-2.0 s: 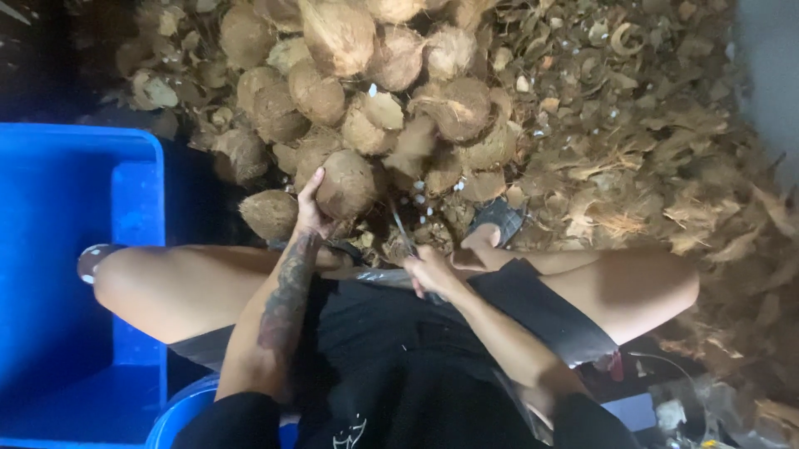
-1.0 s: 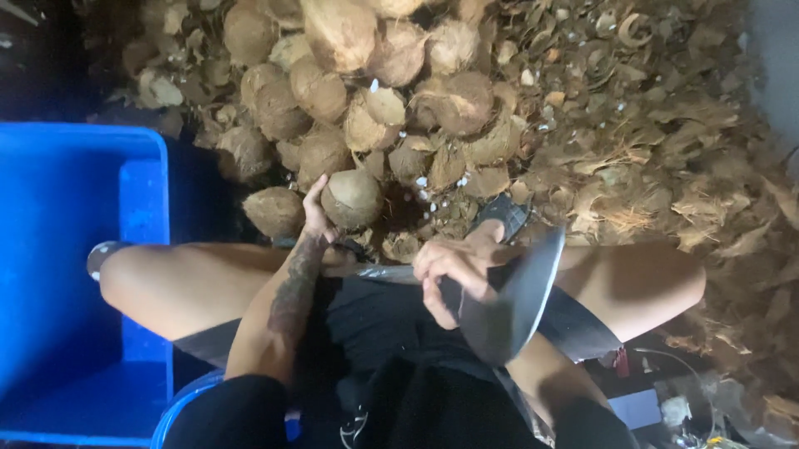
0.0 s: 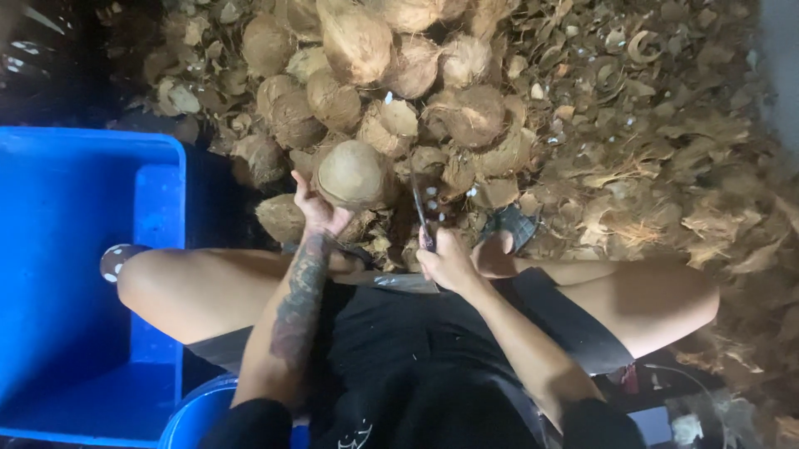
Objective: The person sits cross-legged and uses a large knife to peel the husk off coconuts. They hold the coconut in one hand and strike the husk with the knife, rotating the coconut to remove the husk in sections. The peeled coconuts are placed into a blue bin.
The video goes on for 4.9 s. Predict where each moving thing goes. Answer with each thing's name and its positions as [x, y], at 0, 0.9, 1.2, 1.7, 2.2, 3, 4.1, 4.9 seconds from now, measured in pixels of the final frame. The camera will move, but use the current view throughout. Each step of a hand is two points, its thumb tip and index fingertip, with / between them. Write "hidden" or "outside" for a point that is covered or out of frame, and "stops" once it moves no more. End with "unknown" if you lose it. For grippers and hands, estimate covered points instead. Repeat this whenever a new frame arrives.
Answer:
round brown coconut with white nicks: [351, 175] [361, 192] [356, 180] [356, 182] [355, 189] [364, 202] [364, 183] [363, 197]
large knife: [421, 210] [469, 265] [422, 204] [410, 219] [406, 230] [414, 235] [447, 164] [481, 269]
left hand: [303, 161]/[345, 152] [339, 171]/[360, 172] [316, 160]/[353, 159] [318, 162]/[351, 159] [325, 161]/[352, 166] [351, 173]/[362, 166] [332, 176]/[355, 161] [345, 171]/[362, 172]
right hand: [417, 256]/[423, 262] [419, 266]/[424, 261] [421, 257]/[426, 259] [414, 266]/[419, 269] [412, 272]/[413, 269] [417, 266]/[422, 267] [413, 214]/[421, 211] [425, 250]/[428, 260]

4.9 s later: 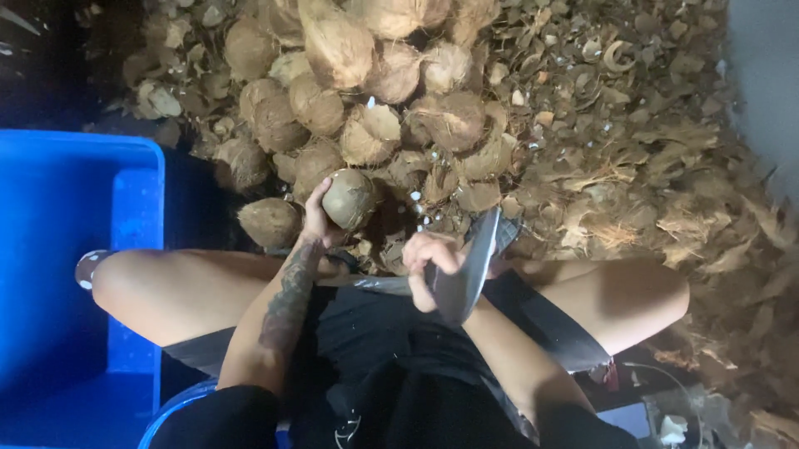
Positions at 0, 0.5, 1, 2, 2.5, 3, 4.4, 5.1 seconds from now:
round brown coconut with white nicks: [348, 198] [349, 194] [339, 185] [338, 188] [341, 197] [345, 196] [347, 190] [344, 197]
large knife: [464, 268] [443, 199] [429, 193] [404, 228] [389, 241] [443, 256] [396, 215] [381, 224]
left hand: [329, 172]/[347, 174] [325, 175]/[348, 175] [301, 166]/[335, 163] [307, 164]/[337, 162] [316, 172]/[341, 171] [324, 183]/[335, 177] [314, 163]/[349, 160] [321, 169]/[348, 167]
right hand: [410, 251]/[413, 260] [408, 249]/[411, 261] [411, 246]/[413, 246] [403, 262]/[408, 275] [393, 264]/[390, 259] [394, 263]/[396, 263] [389, 256]/[396, 245] [388, 249]/[391, 231]

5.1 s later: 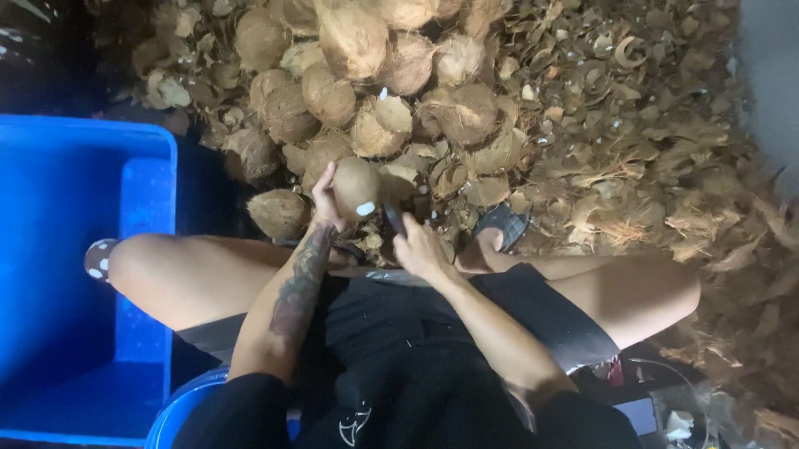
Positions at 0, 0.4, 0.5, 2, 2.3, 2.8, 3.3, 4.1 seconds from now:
round brown coconut with white nicks: [353, 188] [358, 189] [362, 196] [352, 191] [318, 188] [296, 120] [150, 98] [223, 152]
large knife: [392, 215] [393, 195] [376, 199] [404, 198] [396, 207] [381, 209] stops
left hand: [331, 161]/[357, 159] [343, 163]/[357, 165] [346, 173]/[363, 170] [335, 169]/[352, 166] [292, 167]/[311, 162] [230, 124]/[258, 102] [103, 189]/[133, 206] [188, 232]/[211, 249]
right hand: [398, 240]/[401, 223] [386, 233]/[397, 204] [375, 235]/[388, 192] [411, 236]/[417, 206] [415, 233]/[420, 201] [290, 129]/[317, 83] [171, 124]/[127, 64] [241, 153]/[224, 151]

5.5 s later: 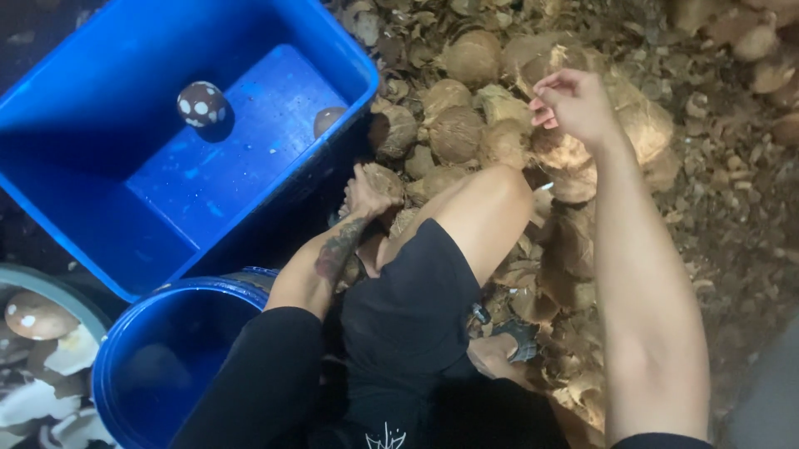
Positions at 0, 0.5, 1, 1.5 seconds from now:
fibrous unpeeled coconut: [380, 188] [413, 130] [662, 188] [565, 239]
left hand: [405, 200]/[358, 161] [428, 136]/[378, 79] [585, 194]/[638, 101] [512, 209]/[534, 178]
right hand: [539, 90]/[532, 92] [578, 145]/[573, 139] [666, 198]/[626, 149] [596, 236]/[546, 209]

